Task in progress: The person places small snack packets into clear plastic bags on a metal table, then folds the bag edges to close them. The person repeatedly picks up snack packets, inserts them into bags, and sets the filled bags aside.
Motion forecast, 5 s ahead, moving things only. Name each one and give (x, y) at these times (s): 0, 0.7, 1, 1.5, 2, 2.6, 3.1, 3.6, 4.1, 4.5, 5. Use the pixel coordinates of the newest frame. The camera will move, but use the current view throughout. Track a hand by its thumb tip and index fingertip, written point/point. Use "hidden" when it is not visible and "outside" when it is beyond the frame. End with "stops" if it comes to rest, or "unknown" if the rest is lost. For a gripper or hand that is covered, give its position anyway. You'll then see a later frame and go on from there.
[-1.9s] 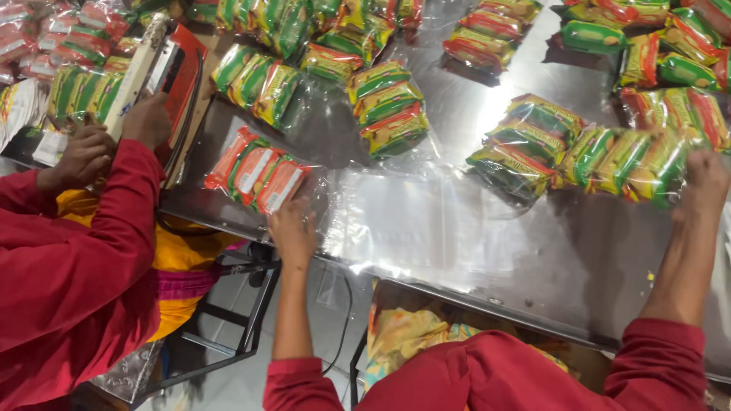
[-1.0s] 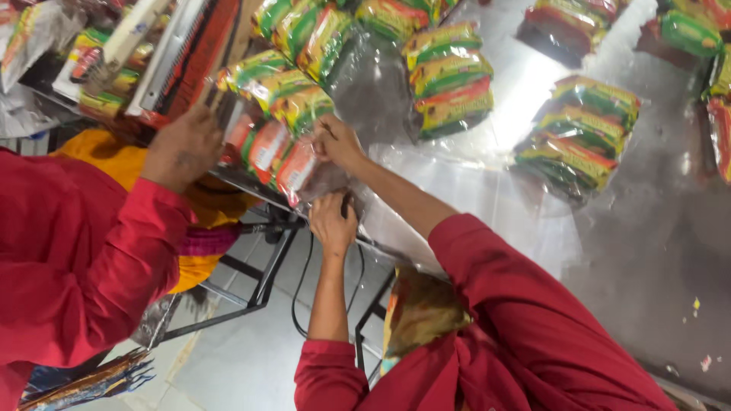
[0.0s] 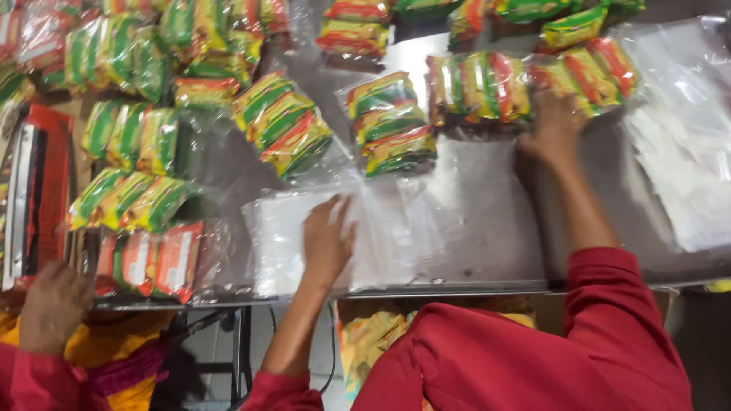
filled bag of green, yellow and red packets: (388, 123) (383, 135) (379, 136) (323, 163) (80, 215) (105, 206) stops
filled bag of red and green packets: (480, 87) (598, 122) (585, 151) (567, 144) (181, 96) (150, 160) (150, 160) (150, 160) (150, 160) hidden hidden
filled bag of yellow, red and green packets: (585, 78) (568, 85) (559, 84) (553, 61) (141, 48) (194, 176) stops
filled bag of yellow, red and green packets: hidden hidden hidden hidden hidden hidden (694, 7) (562, 128) (538, 148) (312, 65) (166, 117)
left hand: (353, 225)/(346, 198) (400, 176)/(412, 157) (393, 177)/(406, 160) (247, 145)/(247, 127) (126, 197)/(118, 180) (207, 222)/(189, 207) (419, 251)/(408, 220) (383, 252)/(381, 236) (396, 259)/(392, 260) (419, 278)/(405, 253) (415, 288)/(403, 273)
right hand: (529, 125)/(544, 97) (643, 37)/(656, 24) (599, 71)/(597, 82) (585, 40)/(582, 55) (227, 28)/(222, 23) (258, 197)/(236, 172) (533, 132)/(537, 123) (591, 97)/(617, 72) (575, 101)/(572, 99) (364, 35)/(369, 39) (455, 34)/outside

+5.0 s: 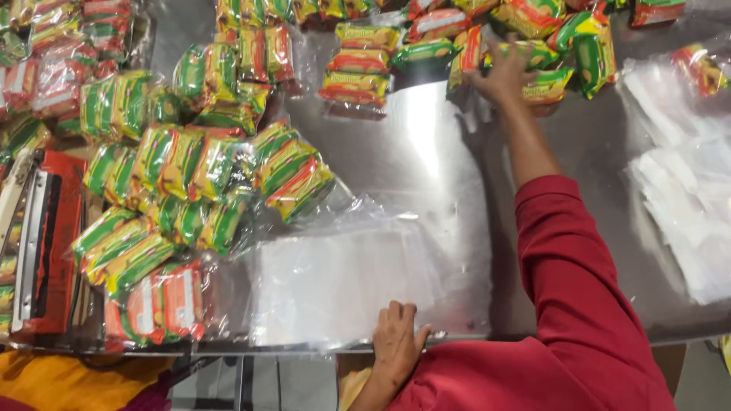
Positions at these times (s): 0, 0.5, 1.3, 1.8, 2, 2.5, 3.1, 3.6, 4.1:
pair of green and red snack packets: (525, 54) (499, 98) (520, 223) (519, 221) (517, 220) (504, 214) (461, 246) (454, 234) (482, 306)
pair of green-yellow and red snack packets: (546, 86) (563, 116) (610, 273) stops
clear plastic bag: hidden hidden (390, 244) (386, 244) (387, 245) (399, 265) (387, 266) (387, 266) (377, 260)
left hand: (425, 329)/(414, 314) (432, 318)/(419, 301) (409, 296)/(402, 277) (403, 288)/(392, 290) (396, 283)/(392, 285) (396, 327)/(406, 317) (343, 329)/(348, 317) (312, 316)/(312, 302) (353, 318)/(351, 277)
right hand: (460, 77)/(480, 44) (483, 114)/(500, 87) (510, 242)/(521, 205) (511, 237)/(519, 202) (509, 238)/(517, 201) (507, 235)/(507, 198) (476, 269)/(459, 227) (479, 247)/(463, 209) (477, 333)/(472, 289)

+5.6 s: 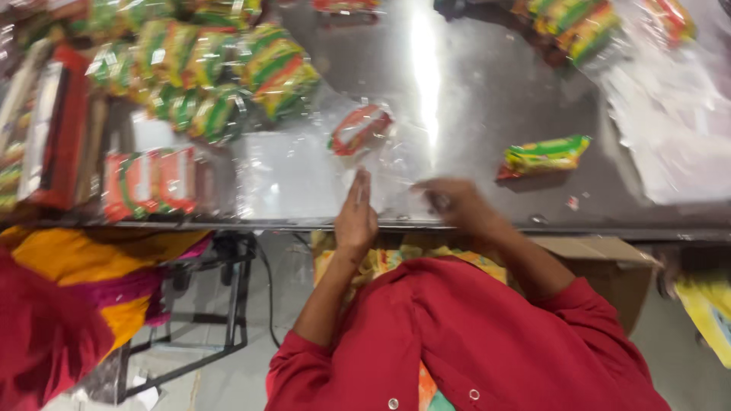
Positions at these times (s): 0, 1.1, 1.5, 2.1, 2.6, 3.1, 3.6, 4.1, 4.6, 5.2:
pair of green and red snack packets: (360, 129) (360, 129) (360, 129) (373, 141) (328, 122) (331, 121) (332, 120) (334, 111) (337, 113) (337, 121)
pair of green-yellow and red snack packets: (544, 156) (546, 106) (413, 203) (384, 163) (336, 143) (346, 135) (346, 134) (341, 128) (344, 134) (346, 146)
pair of red-yellow and green snack packets: hidden hidden hidden outside outside outside (403, 68) (401, 74) (349, 192) (361, 206)
clear plastic bag: (363, 146) (368, 142) (367, 142) (380, 158) (339, 145) (345, 141) (344, 139) (344, 133) (344, 132) (347, 140)
left hand: (365, 209)/(366, 172) (363, 203)/(360, 175) (372, 197)/(364, 153) (405, 227)/(405, 193) (362, 215)/(363, 185) (363, 220)/(364, 193) (364, 215)/(363, 192) (348, 195)/(344, 163) (352, 199)/(346, 153) (369, 204)/(363, 166)
right hand: (433, 198)/(421, 183) (533, 127)/(555, 94) (433, 221)/(419, 183) (386, 186)/(381, 162) (371, 194)/(356, 163) (460, 35)/(469, 6) (427, 70)/(426, 65) (406, 98)/(400, 65) (404, 207)/(384, 173) (387, 192)/(378, 169)

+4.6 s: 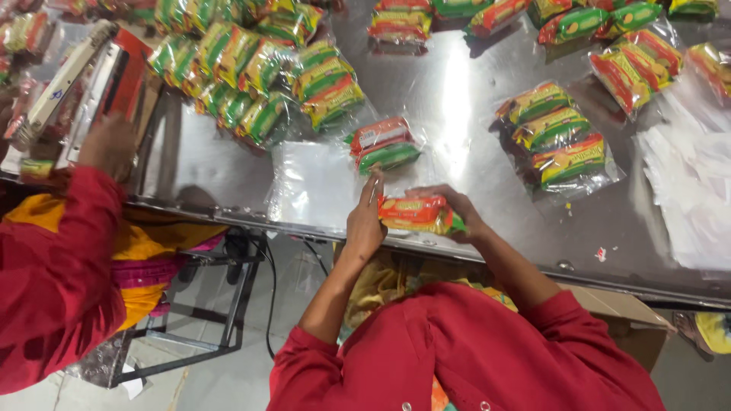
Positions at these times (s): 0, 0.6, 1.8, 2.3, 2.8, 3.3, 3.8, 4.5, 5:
pair of green and red snack packets: (379, 135) (380, 142) (394, 146) (418, 151) (414, 145) (417, 161) hidden hidden hidden
pair of green-yellow and red snack packets: (388, 156) (392, 166) (400, 173) (431, 179) (426, 171) (422, 176) hidden hidden hidden
pair of red-yellow and green snack packets: (418, 213) (411, 229) (427, 237) (449, 210) (438, 195) (455, 186) hidden hidden hidden
clear plastic bag: (385, 154) (388, 161) (399, 168) (429, 180) (424, 172) (419, 172) (430, 195) (440, 121) (233, 63)
filled bag of green, yellow and red packets: (554, 135) (554, 135) (554, 135) (554, 135) (554, 135) (554, 135) (523, 151) (458, 193) (307, 127)
filled bag of red and yellow packets: (636, 69) (636, 69) (636, 69) (636, 69) (636, 69) (636, 69) (636, 69) (636, 69) (555, 95)
left hand: (379, 220)/(381, 175) (396, 227)/(398, 190) (403, 234)/(401, 199) (429, 252)/(443, 225) (431, 249)/(444, 227) (411, 216)/(415, 184) (422, 192)/(421, 186) (429, 156)/(446, 136) (222, 92)/(226, 97)
right hand: (437, 236)/(421, 199) (417, 218)/(411, 195) (429, 257)/(426, 225) (433, 236)/(430, 213) (421, 215)/(420, 188) (453, 187)/(452, 182) (534, 190)/(571, 163) (449, 166)/(447, 162) (583, 76)/(603, 65)

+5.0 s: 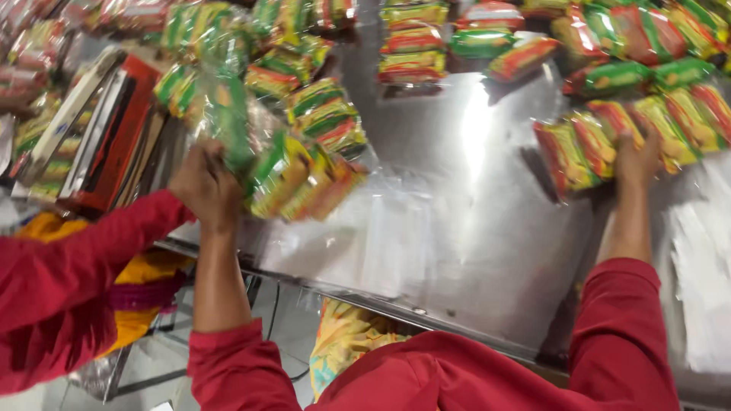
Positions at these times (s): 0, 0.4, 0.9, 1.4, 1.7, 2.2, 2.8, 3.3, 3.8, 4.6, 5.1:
clear plastic bag: (226, 114) (169, 101) (76, 101) (132, 143) (160, 164) (199, 192) stops
filled bag of green, yellow and red packets: (303, 177) (227, 146) (170, 157) (176, 191) (178, 138) stops
filled bag of red and yellow packets: (588, 146) (558, 142) (488, 125) (200, 113) (182, 131) hidden hidden hidden hidden hidden hidden
filled bag of red and yellow packets: (683, 123) (683, 123) (683, 123) (683, 123) (683, 123) (683, 123) (622, 134) (423, 82) (233, 103) stops
filled bag of red and yellow packets: hidden hidden hidden hidden hidden outside (664, 127) stops
clear plastic bag: hidden hidden hidden hidden hidden hidden hidden hidden hidden (404, 221) (423, 234)
left hand: (212, 145)/(217, 149) (212, 126)/(206, 134) (112, 131)/(115, 130) (257, 197)/(256, 194) (283, 212)/(273, 193) (367, 299)/(361, 275) (369, 293)/(370, 270) (383, 283)/(381, 263) (393, 279)/(389, 259) (409, 248)/(404, 230) (451, 276)/(452, 267)
right hand: (624, 126)/(650, 115) (592, 129)/(615, 127) (523, 112)/(523, 113) (252, 143)/(254, 121) (337, 164)/(332, 151) outside (647, 140)/(689, 125) (450, 90)/(474, 55) (371, 188)/(364, 172) (512, 240)/(516, 229) (496, 159)/(501, 135)

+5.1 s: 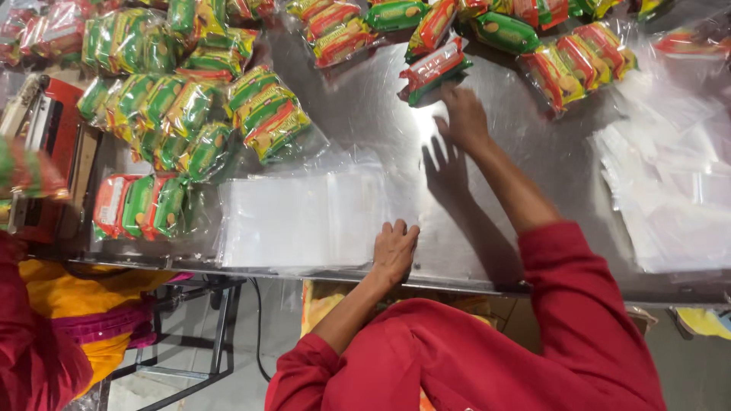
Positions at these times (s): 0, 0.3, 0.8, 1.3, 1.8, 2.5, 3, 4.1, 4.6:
pair of red and green snack packets: (435, 71) (422, 93) (491, 175) (505, 196) (520, 201) (511, 202) (438, 199) (469, 205) (509, 223)
clear plastic bag: (383, 205) (399, 198) (392, 192) (402, 180) (406, 199) (410, 198) (423, 208) (414, 194) (409, 213)
left hand: (416, 240)/(415, 231) (401, 240)/(398, 232) (405, 259)/(404, 246) (407, 224)/(405, 217) (400, 235)/(401, 225) (410, 228)/(413, 226) (436, 236)/(428, 235) (393, 242)/(398, 234) (375, 243)/(391, 224)
right hand: (435, 120)/(435, 95) (415, 104)/(416, 72) (499, 189)/(495, 158) (507, 214)/(512, 174) (426, 226)/(428, 223) (514, 225)/(530, 186) (444, 221)/(451, 184) (482, 226)/(483, 189) (491, 246)/(504, 208)

